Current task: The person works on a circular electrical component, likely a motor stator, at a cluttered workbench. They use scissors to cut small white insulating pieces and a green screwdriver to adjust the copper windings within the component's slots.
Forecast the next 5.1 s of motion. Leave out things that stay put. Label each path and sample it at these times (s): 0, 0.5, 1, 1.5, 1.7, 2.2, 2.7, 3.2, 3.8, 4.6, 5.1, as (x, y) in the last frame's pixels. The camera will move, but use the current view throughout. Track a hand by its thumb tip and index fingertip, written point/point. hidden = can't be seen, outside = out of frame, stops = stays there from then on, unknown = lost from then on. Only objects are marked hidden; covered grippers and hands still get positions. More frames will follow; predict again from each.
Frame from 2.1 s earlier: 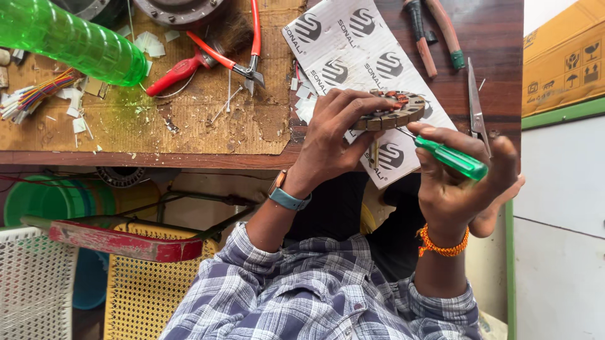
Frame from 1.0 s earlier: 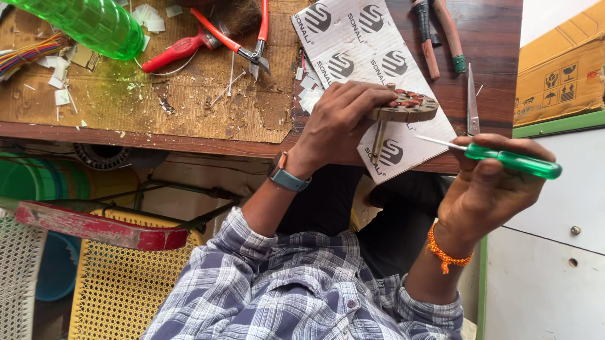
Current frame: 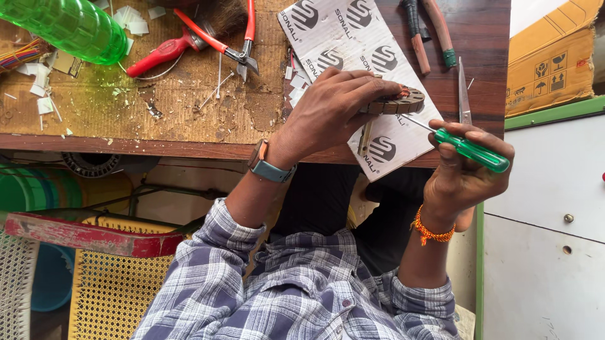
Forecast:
round motor stator with shaft: (388, 102) (399, 98) (391, 92) (394, 100) (394, 105) (391, 100) (385, 95) (392, 96) (377, 88) stops
green screwdriver: (458, 144) (457, 135) (416, 149) (455, 142) (440, 138) (415, 142) (406, 61) (378, 58) stops
steel scissors: (465, 108) (465, 108) (465, 108) (465, 108) (465, 108) (465, 108) (465, 108) (465, 108) (465, 108) (452, 135) (528, 248)
left hand: (377, 117)/(401, 84) (386, 112)/(411, 84) (382, 106)/(409, 83) (376, 129)/(418, 75) (372, 127)/(417, 85) (381, 119)/(408, 85) (360, 118)/(388, 72) (367, 114)/(385, 82) (357, 109)/(349, 56) (322, 157)/(333, 149) (510, 189)/(501, 177)
right hand: (444, 139)/(473, 133) (441, 133)/(461, 132) (406, 150)/(422, 148) (448, 142)/(468, 135) (428, 133)/(447, 126) (417, 144)/(425, 133) (428, 52)/(432, 37) (401, 110)/(396, 63) (413, 118)/(442, 79) (446, 170)/(483, 140) (486, 238)/(493, 231)

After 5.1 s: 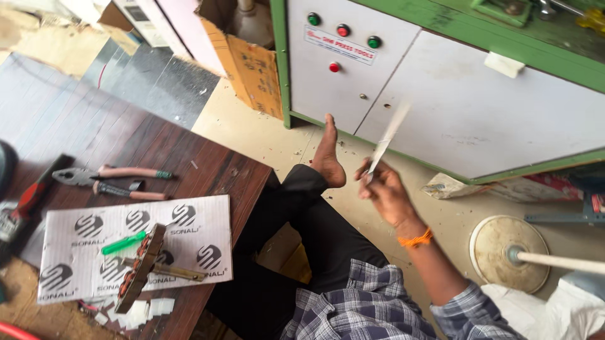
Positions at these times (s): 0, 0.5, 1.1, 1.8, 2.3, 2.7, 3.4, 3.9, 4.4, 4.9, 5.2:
steel scissors: (384, 146) (362, 168) (334, 217) (334, 194) (348, 164) (335, 214) (292, 217) (282, 238) (279, 238) (297, 186) (279, 124)
small white insulating piece: hidden hidden (301, 261) (302, 229) (315, 244) (284, 257) (255, 221) (259, 223) (255, 224) (245, 232) (274, 238)
left hand: (337, 132)/(333, 125) (305, 284)/(314, 275) (290, 255)/(296, 251) (296, 234)/(295, 225) (312, 251)/(313, 244) (278, 264)/(274, 248) (249, 223)/(248, 215) (252, 224)/(252, 218) (248, 226)/(251, 221) (237, 240)/(239, 225) (267, 248)/(268, 230)
right hand: (359, 178)/(357, 168) (362, 203)/(337, 197) (341, 246)/(321, 234) (327, 228)/(313, 214) (349, 217)/(331, 206) (354, 251)/(315, 226) (337, 260)/(292, 236) (328, 278)/(288, 251) (323, 273)/(289, 247) (327, 209)/(306, 197) (297, 138)/(283, 124)

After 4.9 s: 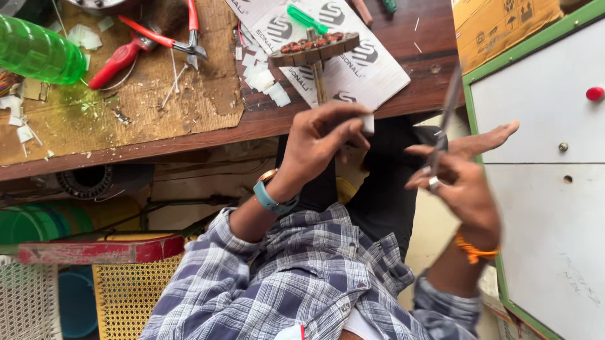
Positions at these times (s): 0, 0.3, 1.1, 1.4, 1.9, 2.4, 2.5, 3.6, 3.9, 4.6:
steel scissors: (442, 138) (487, 73) (473, 35) (473, 35) (473, 35) (473, 35) (473, 35) (427, 195) (423, 195) (420, 196)
small white insulating piece: (368, 124) (370, 154) (372, 171) (373, 176) (369, 179) (364, 199) (365, 201) (432, 163) (428, 165) (420, 163)
left hand: (359, 122)/(368, 113) (359, 155)/(371, 144) (369, 169)/(375, 163) (367, 173)/(371, 168) (356, 176)/(359, 172) (358, 191)/(362, 189) (358, 194)/(362, 194) (434, 158)/(433, 158) (430, 158)/(426, 159) (421, 154)/(419, 157)
right hand: (423, 182)/(415, 155) (471, 103)/(474, 79) (380, 175)/(384, 166) (379, 180)/(385, 173) (379, 189)/(386, 182) (462, 104)/(469, 101) (460, 76)/(472, 73) (397, 241)/(393, 206) (399, 237)/(393, 209) (410, 238)/(403, 213)

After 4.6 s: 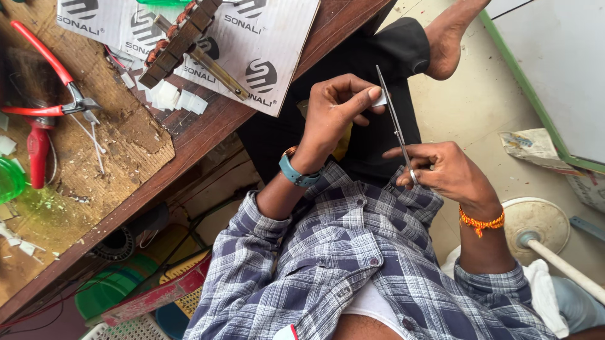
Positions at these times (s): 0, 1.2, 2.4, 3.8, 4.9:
steel scissors: (398, 130) outside stops
small white insulating piece: (379, 98) (330, 142) (298, 152) (322, 122) (295, 127)
left hand: (374, 89)/(376, 91) (330, 145)/(328, 143) (298, 150)/(299, 146) (311, 131)/(308, 120) (290, 136)/(282, 137)
right hand: (410, 174)/(394, 152) (337, 143)/(335, 131) (308, 159)/(303, 150) (329, 111)/(327, 103) (301, 125)/(298, 113)

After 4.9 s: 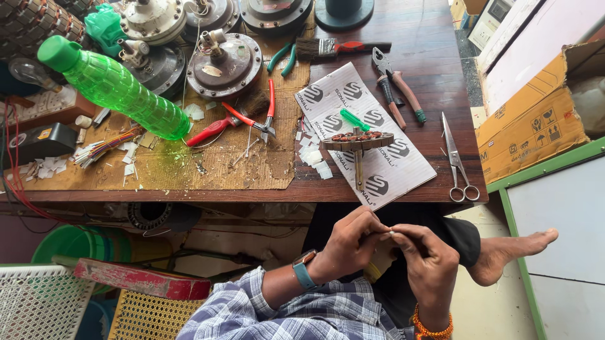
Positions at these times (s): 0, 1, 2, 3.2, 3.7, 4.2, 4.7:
round motor stator with shaft: (358, 143) (358, 143) (358, 143) (362, 143) (367, 139) (362, 138) (371, 139)
small white insulating piece: (390, 231) (391, 252) (411, 261) (448, 225) (379, 154) (369, 160) (385, 146)
left hand: (384, 234)/(380, 231) (386, 262)/(389, 246) (372, 236)/(378, 227) (360, 151)/(362, 125) (365, 153)/(366, 124) (357, 148)/(365, 126) (367, 144)/(374, 129)
right hand: (395, 233)/(397, 226) (398, 250)/(398, 248) (419, 260)/(417, 256) (448, 223)/(456, 226) (379, 157)/(383, 157) (369, 158)/(379, 159) (385, 146)/(394, 146)

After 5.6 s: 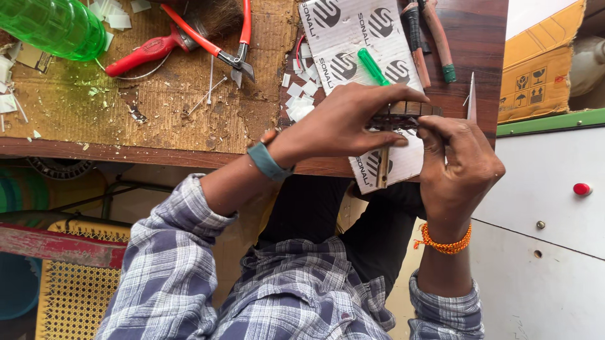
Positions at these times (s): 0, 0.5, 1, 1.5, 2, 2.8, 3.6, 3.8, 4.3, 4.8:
round motor stator with shaft: (402, 113) (395, 115) (401, 124) (397, 113) (404, 113) (401, 115) (396, 110) (400, 111) (392, 135) (396, 133)
small white insulating piece: (416, 130) (406, 126) (405, 135) (409, 120) (408, 124) hidden hidden hidden hidden (392, 146)
left hand: (403, 136)/(418, 100) (384, 127)/(405, 101) (393, 136)/(401, 108) (397, 126)/(405, 103) (401, 128)/(407, 103) (398, 127)/(386, 114) (387, 130)/(390, 109) (388, 131)/(388, 108) (378, 150)/(406, 115) (389, 154)/(388, 110)
right hand: (420, 123)/(427, 122) (417, 124)/(419, 125) (418, 137)/(415, 136) (421, 121)/(423, 122) (422, 128)/(420, 122) (418, 134)/(408, 126) (405, 123)/(397, 119) (406, 126)/(401, 119) (388, 139)/(424, 127) (385, 149)/(415, 107)

